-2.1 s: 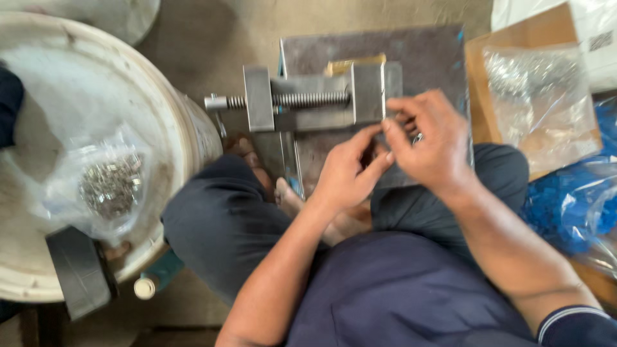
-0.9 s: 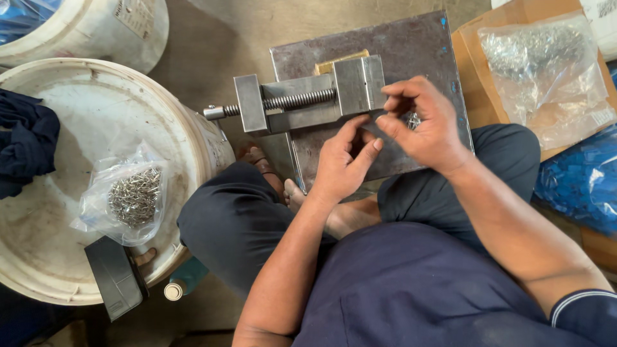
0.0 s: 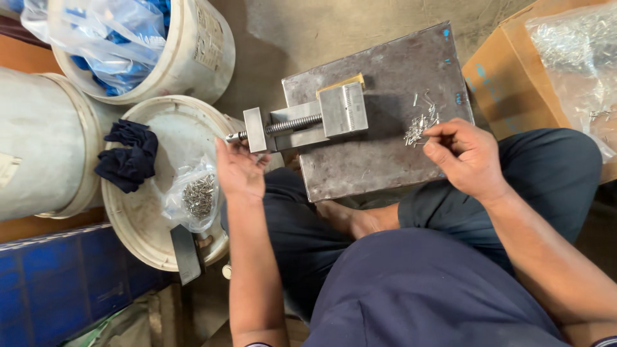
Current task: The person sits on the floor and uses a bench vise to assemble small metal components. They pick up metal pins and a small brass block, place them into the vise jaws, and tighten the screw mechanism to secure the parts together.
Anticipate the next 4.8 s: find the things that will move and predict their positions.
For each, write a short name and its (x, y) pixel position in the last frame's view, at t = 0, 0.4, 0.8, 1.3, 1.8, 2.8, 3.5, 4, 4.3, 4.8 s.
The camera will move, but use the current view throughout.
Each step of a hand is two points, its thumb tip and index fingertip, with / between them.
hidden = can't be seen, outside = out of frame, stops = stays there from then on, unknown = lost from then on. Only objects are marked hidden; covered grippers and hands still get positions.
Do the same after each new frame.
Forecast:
small brass block: (340, 85) (340, 85) (340, 85) (340, 85) (340, 85) hidden (319, 92) (382, 46) (393, 36) (350, 58)
left hand: (216, 140)/(240, 135) (179, 113)/(206, 104) (222, 120)/(230, 122) (225, 112)/(230, 112) (236, 134)/(232, 130) (236, 111)/(233, 134) (239, 111)/(238, 130) (229, 107)/(220, 115) (352, 132)/(310, 67) (342, 137)/(331, 84)
right hand: (429, 148)/(428, 137) (425, 151)/(425, 141) (426, 153)/(428, 142) (424, 142)/(427, 134) (420, 142)/(422, 132) (306, 139)/(295, 89) (286, 86)/(303, 95) (342, 37)/(352, 24) outside/(382, 5) (328, 3)/(340, 44)

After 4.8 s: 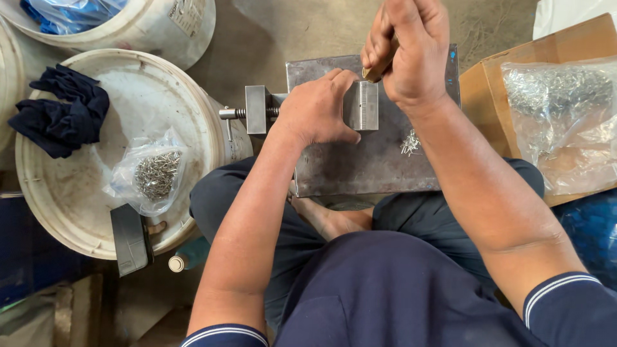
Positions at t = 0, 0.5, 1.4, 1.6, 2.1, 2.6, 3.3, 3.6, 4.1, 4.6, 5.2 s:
small brass block: (380, 63) (373, 77) (372, 82) (374, 78) (368, 108) hidden hidden hidden (381, 83) (383, 74) (386, 63)
right hand: (399, 0)/(389, 46) (385, 22)/(380, 68) (370, 27)/(373, 70) (392, 34)/(387, 74) (365, 66)/(368, 97) (377, 83)/(381, 116) (391, 60)/(387, 93) (376, 59)/(381, 92) (390, 36)/(384, 72) (377, 51)/(375, 85) (410, 3)/(393, 54)

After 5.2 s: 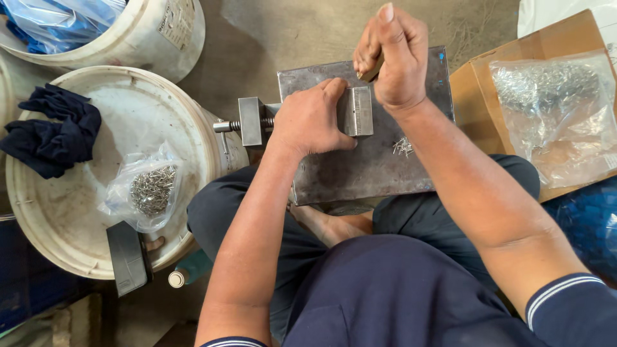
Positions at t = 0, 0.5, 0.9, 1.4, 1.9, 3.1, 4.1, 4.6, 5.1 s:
steel bench vise: (305, 118) (303, 122) (300, 124) (275, 137) (295, 129) (322, 110) (311, 116) (306, 111) (300, 110)
small brass block: (372, 68) (340, 45) (333, 80) stops
bunch of small metal pins: (354, 111) (354, 111) (354, 111) (354, 111) (354, 111) (354, 111) (354, 111) (354, 111) (353, 131)
left hand: (351, 144)/(341, 91) (343, 139)/(309, 100) (179, 99)/(196, 95) (168, 114)/(194, 85) (224, 68)/(234, 80) (229, 116)/(245, 129) (329, 128)/(381, 141) (321, 120)/(382, 131) (310, 117)/(379, 122)
right hand: (391, 10)/(378, 59) (313, 58)/(332, 56) (316, 70)/(330, 62) (324, 138)/(340, 57) (321, 146)/(338, 59) (399, 181)/(398, 162) (363, 150)/(371, 65) (362, 146)/(353, 68) (361, 153)/(347, 88)

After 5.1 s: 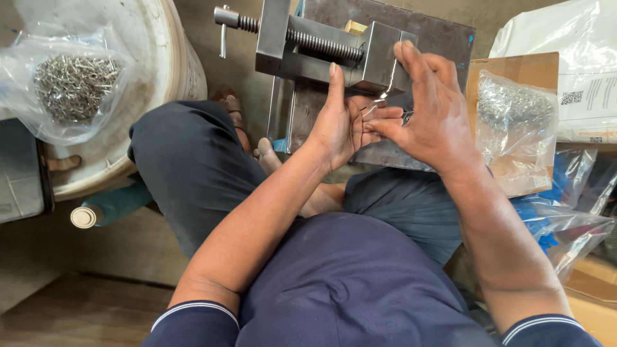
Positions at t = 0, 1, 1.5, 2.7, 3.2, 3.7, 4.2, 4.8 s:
steel bench vise: (335, 50) (348, 58) (348, 58) (348, 58) (348, 58) (348, 58) (328, 66) (322, 66)
bunch of small metal pins: (380, 96) (367, 112) hidden hidden hidden hidden hidden hidden
left hand: (329, 67)/(393, 99) (351, 79)/(387, 98) (379, 102)/(388, 110) (36, 27)/(50, 45) (216, 105)/(217, 120) (291, 85)/(291, 110) (238, 19)/(243, 17) (217, 11)/(228, 9)
right hand: (375, 125)/(408, 41) (411, 147)/(426, 109) (410, 150)/(420, 121) (422, 134)/(420, 120) (439, 142)/(440, 136) (424, 150)/(430, 146) (435, 150)/(439, 148) (435, 152)/(439, 149)

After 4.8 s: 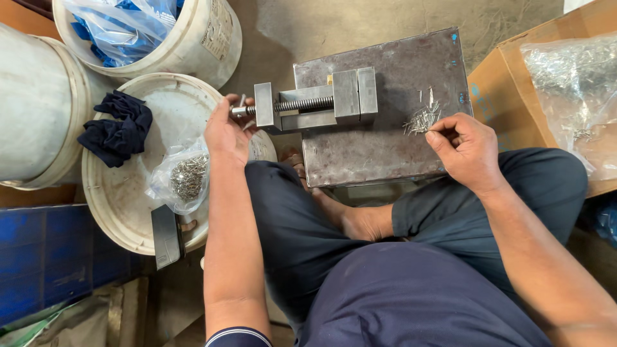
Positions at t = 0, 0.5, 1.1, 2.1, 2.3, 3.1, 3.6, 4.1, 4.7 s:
steel bench vise: (315, 102) (316, 102) (318, 100) (298, 96) stops
single metal pin: hidden hidden hidden (383, 119) (378, 125) (352, 83) (344, 83) stops
left hand: (228, 102)/(235, 98) (240, 101)/(237, 97) (246, 121)/(243, 113) (371, 124)/(387, 121) (368, 123)/(376, 136) (378, 126)/(380, 135) (378, 129)/(377, 134) (377, 132)/(373, 134) (375, 130)/(372, 129)
right hand: (430, 134)/(435, 130) (427, 133)/(432, 129) (426, 130)/(431, 127) (403, 116)/(400, 120) (394, 123)/(392, 127) (364, 83)/(366, 77) (355, 82)/(352, 77) (372, 92)/(366, 76) (431, 84)/(432, 76)

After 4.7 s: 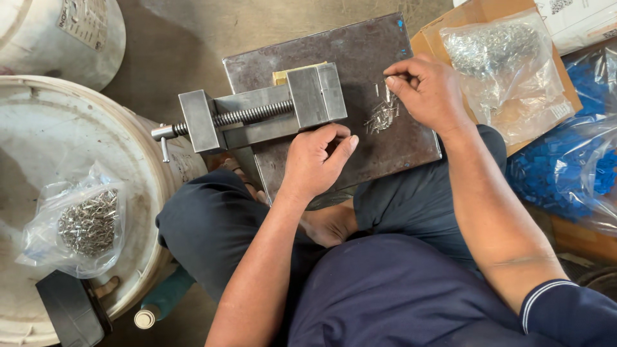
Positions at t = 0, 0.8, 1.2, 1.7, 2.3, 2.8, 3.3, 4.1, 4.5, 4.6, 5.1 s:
single metal pin: hidden (380, 83) (370, 104) (357, 133) (333, 87) (330, 87) hidden hidden hidden hidden hidden
left hand: (355, 141)/(349, 139) (356, 142)/(349, 140) (358, 141)/(352, 127) (354, 140)/(356, 144) (360, 147)/(354, 134) (361, 146)/(355, 134) (120, 142)/(111, 139) (157, 121)/(139, 109) (155, 118)/(154, 112) (154, 117)/(161, 109) (155, 118)/(166, 118)
right hand: (392, 83)/(392, 74) (381, 89)/(379, 78) (367, 110)/(370, 103) (366, 135)/(364, 118) (340, 83)/(346, 77) (356, 84)/(352, 80) (407, 108)/(407, 101) (373, 136)/(379, 110) (367, 132)/(372, 116) stops

